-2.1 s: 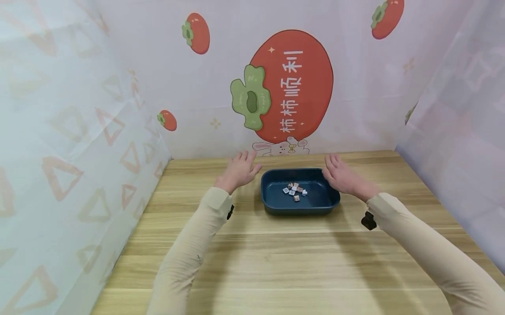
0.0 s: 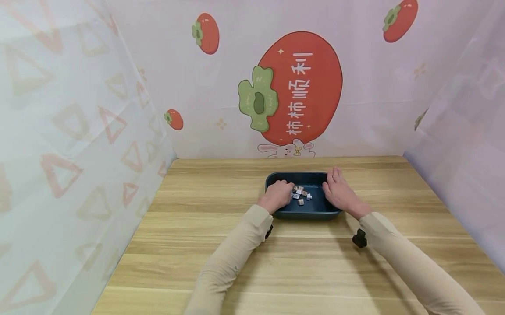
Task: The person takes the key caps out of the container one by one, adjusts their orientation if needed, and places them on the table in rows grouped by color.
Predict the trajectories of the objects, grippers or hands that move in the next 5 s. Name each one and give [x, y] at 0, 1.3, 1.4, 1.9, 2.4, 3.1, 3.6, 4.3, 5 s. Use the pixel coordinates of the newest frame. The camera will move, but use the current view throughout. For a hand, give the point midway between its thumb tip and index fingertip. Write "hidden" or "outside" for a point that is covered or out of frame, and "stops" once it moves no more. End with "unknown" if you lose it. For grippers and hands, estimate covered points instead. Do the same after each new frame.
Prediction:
white key cap: hidden hidden hidden [292, 186] [287, 182] [276, 183] [265, 182] [242, 187] [227, 193]
left hand: [292, 192] [293, 191] [293, 190] [293, 187] [288, 183] [277, 183] [266, 183] [242, 190] [227, 194]

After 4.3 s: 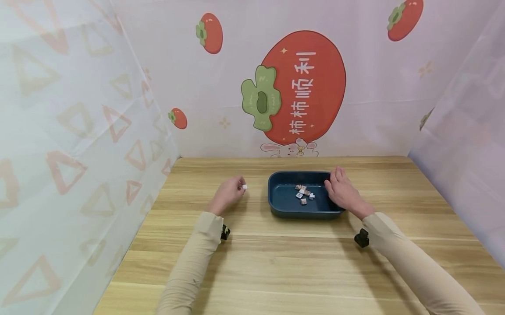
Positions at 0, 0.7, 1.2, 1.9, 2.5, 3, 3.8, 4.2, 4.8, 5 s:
white key cap: [245, 186] [230, 192] [228, 196] stops
left hand: [245, 189] [230, 193] [228, 197] [234, 185] [253, 176] [273, 173] [295, 181] [299, 187] [303, 188] [304, 189]

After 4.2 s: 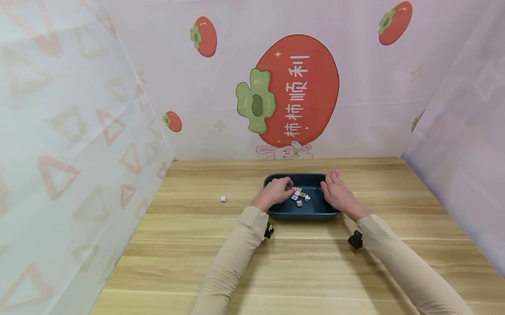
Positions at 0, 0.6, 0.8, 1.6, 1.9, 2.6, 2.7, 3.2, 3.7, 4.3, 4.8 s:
white key cap: [297, 193] [297, 193] hidden hidden hidden [297, 194] [296, 191] [290, 183] [279, 179] [260, 180] hidden
left hand: [294, 189] [298, 190] [299, 191] [300, 195] [299, 196] [299, 194] [298, 193] [292, 185] [282, 182] [261, 182] [243, 192]

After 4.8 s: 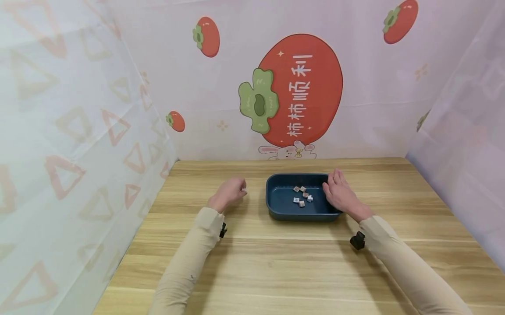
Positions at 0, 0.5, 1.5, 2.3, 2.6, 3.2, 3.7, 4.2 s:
left hand: [245, 192] [238, 196] [233, 199] [249, 186] [257, 183] [276, 185] [290, 188] [300, 195]

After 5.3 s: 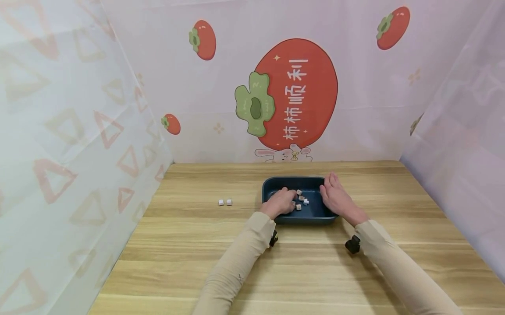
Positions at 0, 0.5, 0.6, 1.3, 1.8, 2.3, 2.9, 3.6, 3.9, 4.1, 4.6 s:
white key cap: hidden hidden hidden hidden [288, 191] [282, 186] [266, 184] [254, 186] [248, 188] [243, 190] hidden
left hand: [295, 204] [296, 206] [296, 205] [296, 197] [293, 194] [286, 189] [271, 185] [258, 188] [251, 190] [246, 192] [238, 199]

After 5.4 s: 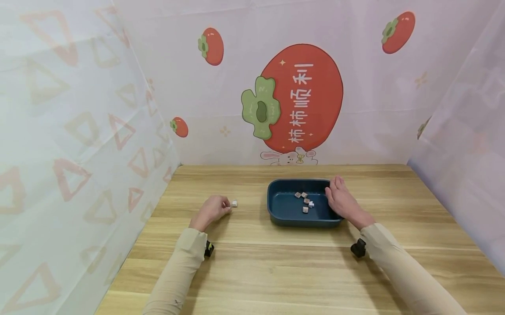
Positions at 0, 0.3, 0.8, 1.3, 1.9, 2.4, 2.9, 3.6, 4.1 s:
left hand: [230, 211] [229, 212] [229, 212] [231, 208] [240, 192] [256, 191] [281, 193] [305, 198] [310, 200]

